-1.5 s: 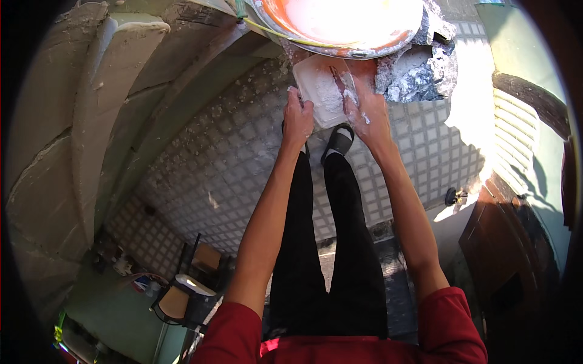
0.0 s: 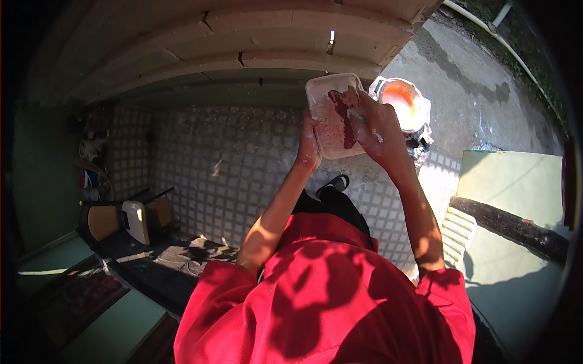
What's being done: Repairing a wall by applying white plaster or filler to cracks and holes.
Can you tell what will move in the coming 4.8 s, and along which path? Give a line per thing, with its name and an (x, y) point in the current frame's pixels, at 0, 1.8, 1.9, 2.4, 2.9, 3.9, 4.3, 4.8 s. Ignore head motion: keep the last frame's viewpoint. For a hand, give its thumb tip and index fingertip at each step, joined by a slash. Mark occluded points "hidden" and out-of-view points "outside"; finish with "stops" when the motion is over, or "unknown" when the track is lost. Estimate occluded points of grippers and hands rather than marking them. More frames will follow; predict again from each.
clear plastic tub of filler: (334, 116) (272, 117) (271, 116) (270, 115) (269, 115) (271, 111) (270, 112) (273, 116)
red plaster-smeared scraper: (347, 114) (245, 123) (248, 124) (266, 107) (246, 117) (256, 112) (270, 103) (251, 117)
left hand: (308, 111)/(323, 104) (251, 119)/(259, 106) (252, 119)/(259, 105) (245, 118)/(255, 106) (246, 116)/(262, 104) (250, 115)/(259, 101) (250, 118)/(255, 103) (252, 117)/(260, 105)
right hand: (356, 117)/(354, 101) (248, 128)/(249, 109) (250, 126)/(254, 108) (267, 111)/(275, 93) (248, 119)/(251, 101) (258, 115)/(262, 95) (271, 112)/(265, 85) (254, 122)/(253, 100)

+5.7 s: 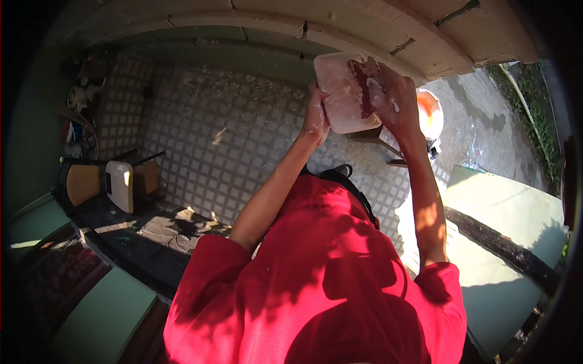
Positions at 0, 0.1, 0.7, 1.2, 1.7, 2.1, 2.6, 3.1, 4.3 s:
clear plastic tub of filler: (346, 93) (345, 92) (309, 84) (275, 77) (259, 70) (259, 67) (244, 69) (185, 80) (104, 90)
red plaster-smeared scraper: (366, 85) (369, 80) (309, 78) (281, 54) (253, 67) (264, 42) (236, 58) (174, 58) (91, 82)
left hand: (322, 89)/(329, 81) (323, 90)/(327, 79) (290, 86)/(294, 75) (255, 88)/(254, 74) (245, 81)/(242, 71) (246, 80)/(241, 69) (231, 80)/(230, 70) (175, 98)/(175, 89) (99, 104)/(101, 98)
right hand: (371, 88)/(368, 68) (370, 87)/(370, 68) (309, 86)/(307, 61) (277, 60)/(278, 50) (258, 63)/(249, 55) (262, 44)/(261, 37) (236, 60)/(230, 53) (174, 61)/(170, 55) (93, 82)/(87, 80)

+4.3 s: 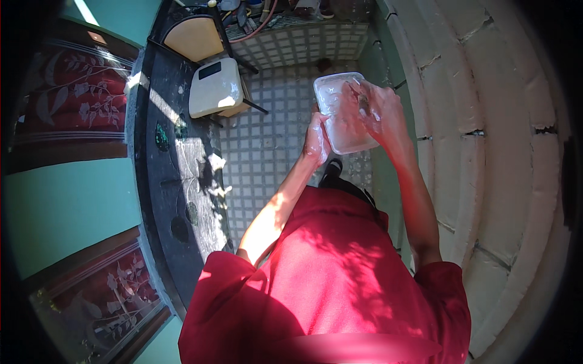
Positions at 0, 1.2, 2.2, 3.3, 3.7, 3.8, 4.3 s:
clear plastic tub of filler: (344, 113) (335, 12) outside outside outside outside outside
red plaster-smeared scraper: (360, 103) outside outside outside outside outside outside
left hand: (326, 115)/(332, 104) (317, 9)/(325, 9) outside outside outside outside outside
right hand: (359, 106)/(362, 92) outside outside outside outside outside outside

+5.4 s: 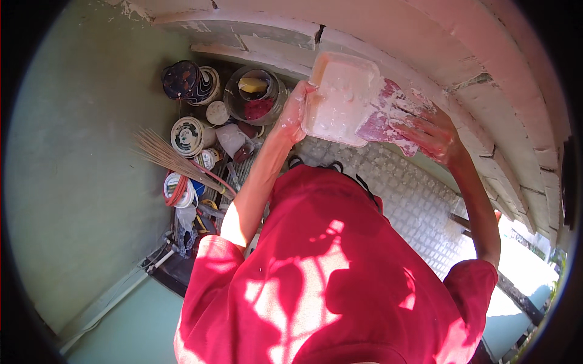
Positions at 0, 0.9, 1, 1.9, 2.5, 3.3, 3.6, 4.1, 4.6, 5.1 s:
clear plastic tub of filler: (341, 99) (358, 104) (358, 104) (355, 107) (359, 108) (357, 109) (352, 102) (354, 104) (346, 104) (359, 111)
red plaster-smeared scraper: (392, 116) (393, 99) (392, 101) (359, 110) (369, 114) (365, 98) (375, 109) (385, 108) (380, 124) (392, 99)
left hand: (310, 85)/(331, 89) (332, 90)/(341, 89) (332, 90)/(340, 89) (329, 83)/(347, 89) (335, 91)/(344, 92) (333, 92)/(343, 90) (329, 88)/(338, 87) (331, 91)/(339, 88) (326, 92)/(335, 90) (339, 99)/(343, 93)
right hand: (413, 143)/(397, 124) (381, 79)/(376, 70) (382, 83)/(377, 73) (366, 104)/(353, 89) (377, 108)/(365, 99) (373, 92)/(363, 85) (382, 99)/(375, 95) (370, 93)/(366, 86) (379, 114)/(369, 104) (391, 83)/(388, 71)

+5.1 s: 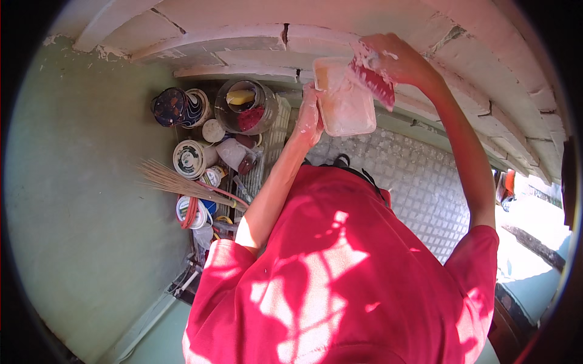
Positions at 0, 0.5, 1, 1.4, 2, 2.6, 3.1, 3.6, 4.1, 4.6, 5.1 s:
clear plastic tub of filler: (344, 98) (353, 108) (359, 118) (351, 109) (345, 102) (345, 104) (344, 105) (353, 110) (358, 123) (364, 134) (354, 138)
red plaster-smeared scraper: (373, 77) (376, 89) (379, 99) (385, 121) (366, 115) (362, 97) (352, 103) (369, 107) (376, 120) (379, 132) (362, 140)
left hand: (321, 91)/(325, 84) (326, 100)/(332, 92) (332, 107)/(339, 100) (326, 102)/(332, 96) (324, 94)/(334, 91) (323, 99)/(328, 91) (327, 99)/(336, 92) (328, 104)/(338, 97) (342, 117)/(348, 107) (346, 128)/(354, 118) (340, 130)/(349, 121)
right hand: (367, 62)/(362, 51) (357, 82)/(344, 73) (357, 97)/(352, 85) (378, 116)/(365, 104) (365, 102)/(360, 89) (364, 91)/(359, 78) (352, 103)/(352, 88) (372, 102)/(369, 89) (379, 119)/(377, 103) (388, 130)/(386, 117) (358, 143)/(366, 125)

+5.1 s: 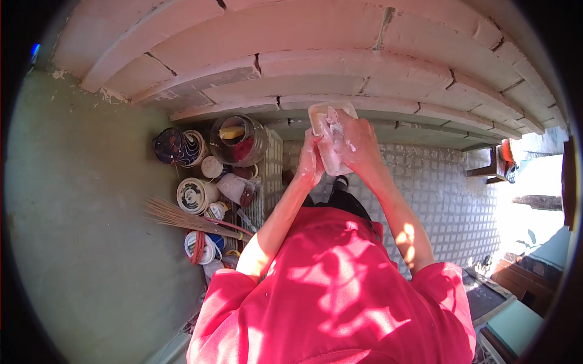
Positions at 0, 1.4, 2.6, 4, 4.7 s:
clear plastic tub of filler: (332, 138) (315, 152) (344, 156) (324, 140) (314, 134)
red plaster-smeared scraper: (335, 133) (323, 148) (367, 154) (330, 136) (312, 129)
left hand: (317, 133)/(325, 125) (295, 149)/(304, 139) (324, 155)/(334, 147) (304, 134)/(318, 127) (295, 129)/(308, 121)
right hand: (332, 135)/(335, 119) (330, 146)/(328, 132) (365, 154)/(365, 143) (334, 135)/(332, 122) (316, 130)/(314, 117)

